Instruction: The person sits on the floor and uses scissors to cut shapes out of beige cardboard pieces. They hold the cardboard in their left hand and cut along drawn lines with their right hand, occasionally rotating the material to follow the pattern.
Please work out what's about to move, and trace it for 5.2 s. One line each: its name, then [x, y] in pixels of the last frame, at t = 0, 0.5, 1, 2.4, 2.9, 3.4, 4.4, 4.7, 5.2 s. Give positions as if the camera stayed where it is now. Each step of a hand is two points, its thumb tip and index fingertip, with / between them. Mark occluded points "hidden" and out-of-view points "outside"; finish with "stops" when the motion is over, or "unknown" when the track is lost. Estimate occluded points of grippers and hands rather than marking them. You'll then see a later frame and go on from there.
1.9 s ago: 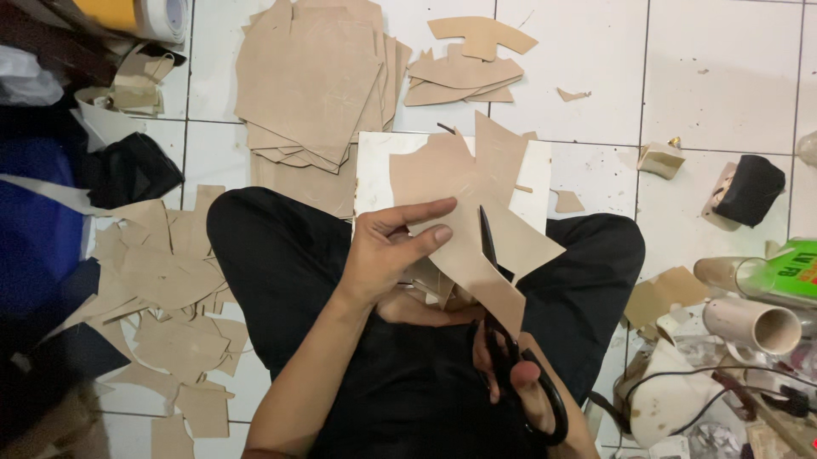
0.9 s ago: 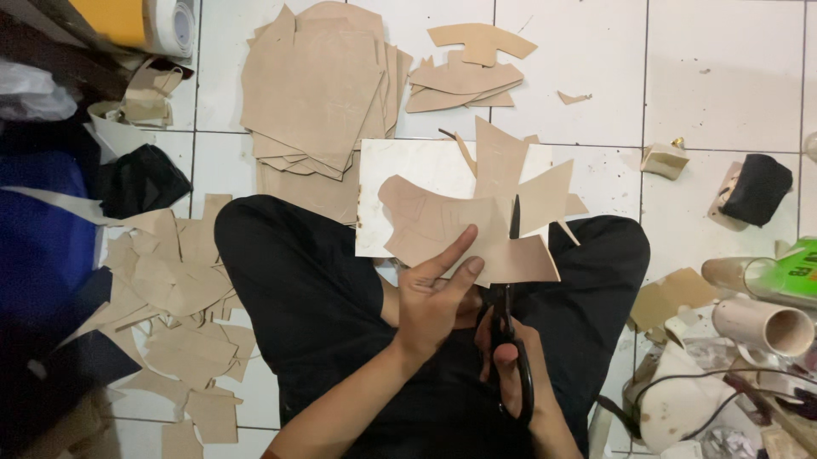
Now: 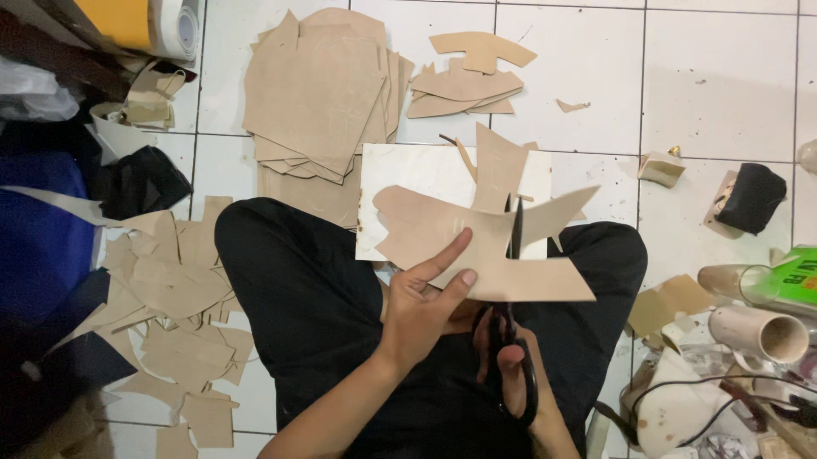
black scissors: [509, 306] [511, 305] [500, 301] [500, 274] [500, 271] [499, 276] [496, 303] stops
curved notched beige cardboard piece: [457, 240] [451, 238] [443, 230] [435, 217] [431, 213] [434, 211] [440, 190] [444, 189] [459, 207]
left hand: [471, 276]/[467, 234] [458, 273]/[458, 228] [449, 237]/[445, 210] [464, 237]/[444, 201] [464, 240]/[442, 205] [455, 228]/[436, 185] [456, 225]/[452, 158] [458, 226]/[451, 150] [467, 253]/[459, 169]
right hand: [515, 355]/[476, 363] [509, 337]/[470, 344] [506, 351]/[475, 368] [501, 337]/[463, 307] [500, 335]/[464, 311] [508, 341]/[469, 349] [502, 359]/[488, 359] [482, 332]/[483, 348] [509, 352]/[485, 359]

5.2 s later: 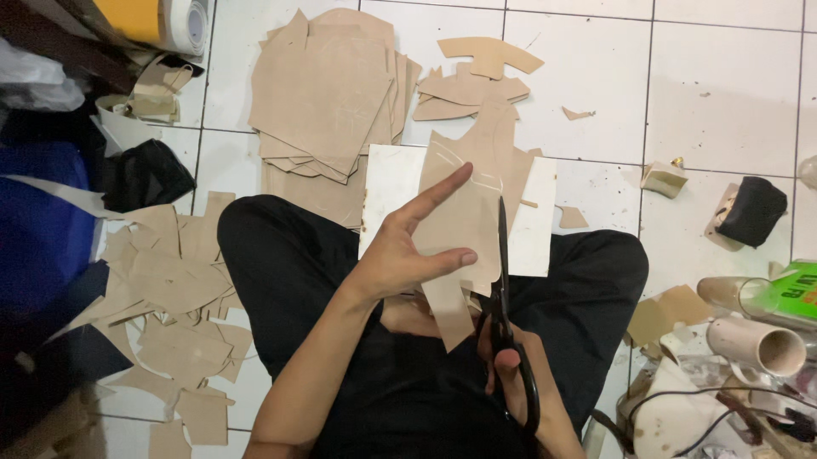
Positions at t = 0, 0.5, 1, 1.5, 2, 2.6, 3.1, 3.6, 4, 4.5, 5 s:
black scissors: [502, 306] [503, 308] [502, 331] [499, 338] [502, 338] [503, 338] [517, 343] [522, 349] [529, 401] [524, 387] [516, 363]
curved notched beige cardboard piece: [466, 210] [474, 222] [479, 232] [478, 249] [481, 247] [482, 258] [487, 255] [502, 260] [510, 262] [508, 277] [508, 290]
left hand: [473, 256]/[467, 172] [482, 251]/[475, 175] [462, 265]/[507, 191] [454, 269]/[525, 225] [458, 271]/[525, 226] [468, 291]/[529, 233] [480, 250]/[515, 195] [492, 241]/[490, 181] [492, 248]/[485, 187] [494, 264]/[488, 204] [496, 273]/[493, 215]
right hand: [510, 356]/[485, 363] [494, 351]/[468, 312] [520, 372]/[489, 383] [524, 387]/[507, 396] [522, 391]/[517, 400] [526, 379]/[509, 396] [544, 375]/[515, 400] [532, 373]/[509, 411] [499, 371]/[495, 382] [484, 350]/[496, 364] [509, 326]/[498, 321]

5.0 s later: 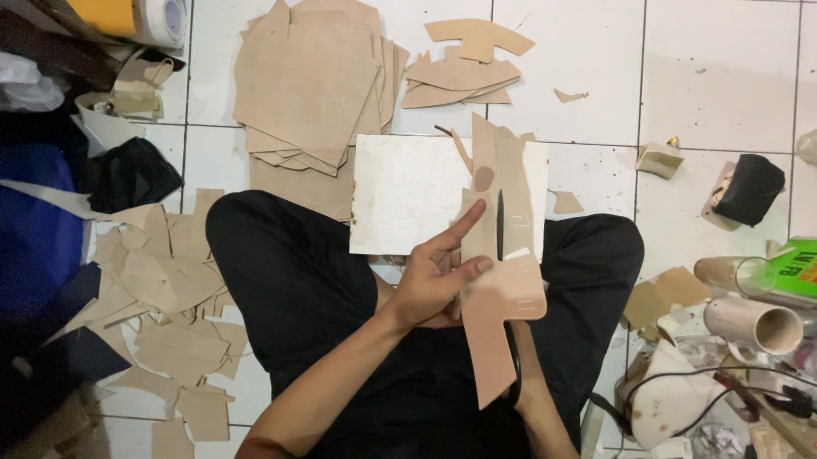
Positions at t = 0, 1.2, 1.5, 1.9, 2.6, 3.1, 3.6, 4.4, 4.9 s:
black scissors: [513, 351] [481, 279] [489, 270] [535, 282] [546, 294] [553, 296] [541, 298] [559, 262] [505, 311]
curved notched beige cardboard piece: [498, 280] [429, 255] [445, 238] [470, 48] stops
round-ended beige cardboard strip: hidden hidden [484, 209] [484, 209] [484, 209] [495, 243] [465, 188] [435, 240] [415, 204]
left hand: [486, 263]/[483, 203] [438, 228]/[453, 207] [439, 210]/[441, 172] [432, 46]/[419, 23] [457, 70]/[455, 50] [500, 214]/[458, 168] [437, 167]/[457, 165] [464, 236]/[475, 194] [447, 205]/[452, 185]
right hand: [506, 314]/[494, 310] [472, 293]/[474, 315] [478, 285]/[481, 315] [539, 303]/[511, 319] [550, 312]/[521, 324] [551, 316]/[525, 325] [527, 318]/[514, 322] [494, 280]/[523, 279] [490, 339]/[476, 314]

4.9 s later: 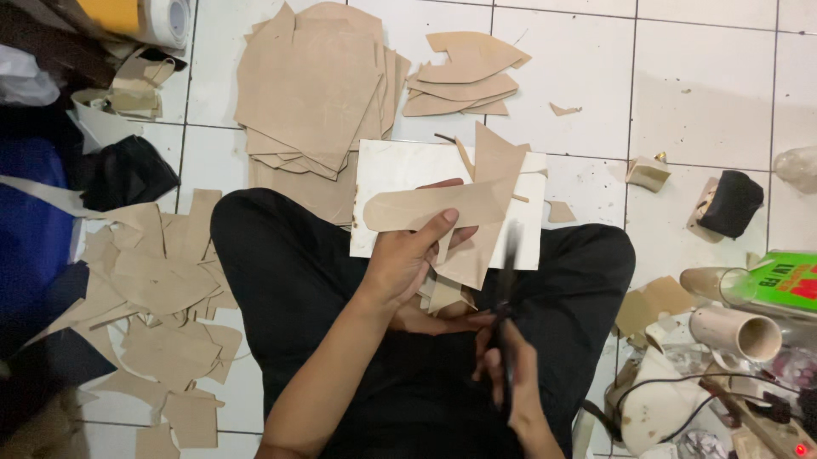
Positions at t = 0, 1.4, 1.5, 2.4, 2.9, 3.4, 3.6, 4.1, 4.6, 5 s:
black scissors: [504, 316] [570, 307] [570, 304] [571, 299] [576, 298] [566, 295] [558, 290] [578, 285] [567, 290] [585, 281]
round-ended beige cardboard strip: [434, 207] [422, 188] [417, 196] [417, 196] [434, 234] [448, 268] [453, 280] [435, 251] [452, 257] hidden
long flared beige cardboard piece: [485, 210] [485, 210] [499, 205] [454, 201] [395, 195] stops
bunch of beige cardboard offcuts: [447, 296] [447, 296] [447, 296] [447, 296] [447, 296] [443, 279] [472, 318] [481, 281] [479, 296] [433, 272]
left hand: [452, 211]/[456, 192] [459, 208]/[419, 170] [490, 231]/[455, 198] [427, 212]/[419, 166] [424, 238]/[406, 199] [446, 291]/[439, 293] [459, 285]/[447, 283] [445, 249]/[447, 250] [467, 271]/[465, 265] [459, 280]/[458, 263]
right hand: [490, 344]/[475, 319] [538, 309]/[533, 318] [536, 310]/[533, 316] [544, 304]/[545, 307] [548, 307]/[549, 311] [536, 305]/[539, 310] [526, 304]/[530, 307] [517, 288]/[544, 289] [509, 301]/[527, 305] [540, 294]/[556, 297]

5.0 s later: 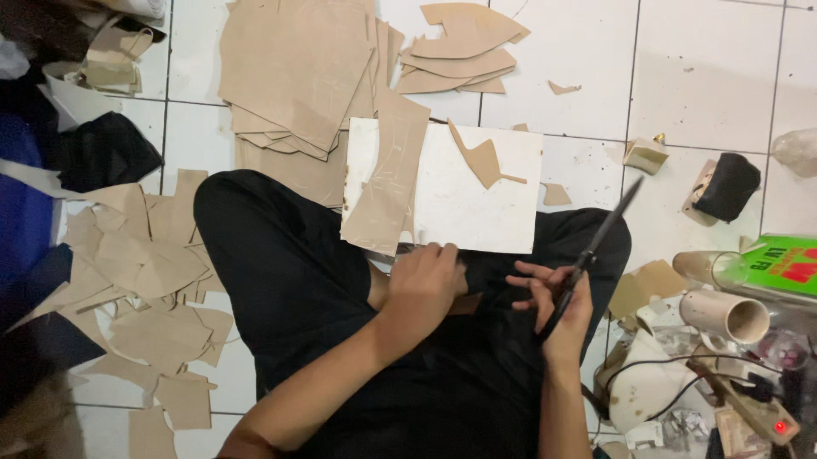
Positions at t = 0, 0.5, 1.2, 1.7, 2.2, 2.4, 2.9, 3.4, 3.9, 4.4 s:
black scissors: [582, 265] [583, 270] [545, 257] [560, 263] [562, 256] [562, 254] [552, 256] [573, 266] [550, 335] [492, 337]
bunch of beige cardboard offcuts: [428, 255] [423, 278] stops
large beige cardboard sheet with U-shaped notch: [295, 66] [295, 66] [295, 66] [295, 66] [295, 66] [295, 66] [296, 62] outside [481, 166] [484, 159]
left hand: [454, 263]/[453, 247] [470, 178]/[485, 172] [333, 266]/[342, 255] [134, 304]/[122, 309] [162, 220]/[111, 222] [228, 134]/[219, 144] [232, 82]/[220, 75] outside [449, 224]/[430, 200] [454, 216]/[455, 192]
right hand: [536, 278]/[552, 281] [534, 290]/[550, 291] [512, 269]/[520, 270] [531, 275]/[535, 267] [530, 264]/[535, 262] [530, 263]/[535, 262] [524, 264]/[529, 261] [541, 271]/[544, 269] [537, 342]/[537, 312] [485, 355]/[472, 357]

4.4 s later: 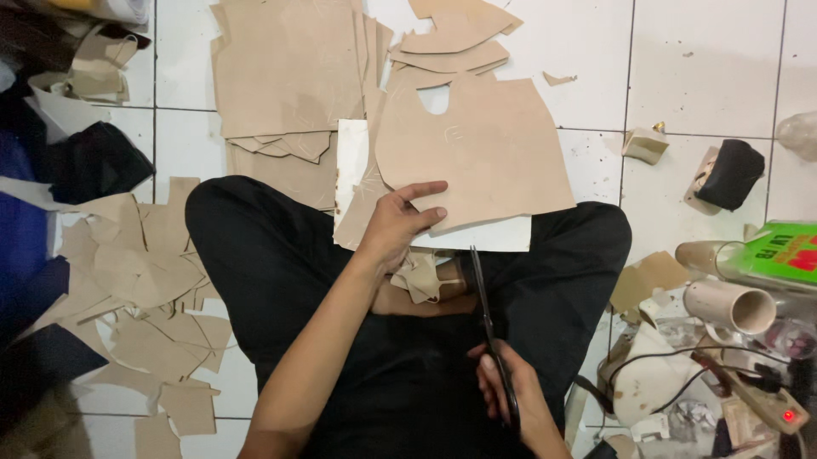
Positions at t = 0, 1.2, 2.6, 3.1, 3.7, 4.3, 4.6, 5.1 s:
black scissors: [490, 334] [466, 294] [460, 296] [452, 293] [554, 335] [464, 305] [460, 300] [468, 300]
large beige cardboard sheet with U-shaped notch: [475, 153] [469, 164] [464, 180] [456, 189] [577, 208] [486, 223] stops
left hand: [445, 214]/[446, 188] [450, 238]/[451, 208] [438, 244]/[434, 210] [430, 255]/[424, 219] [539, 253]/[559, 209] [452, 250]/[446, 220] [447, 252]/[440, 222] [438, 248]/[433, 216]
right hand: [482, 353]/[470, 355] [457, 314]/[451, 325] [450, 316]/[450, 340] [443, 305]/[449, 333] [537, 383]/[511, 368] [459, 316]/[442, 343] [455, 307]/[440, 338] [466, 309]/[456, 348]

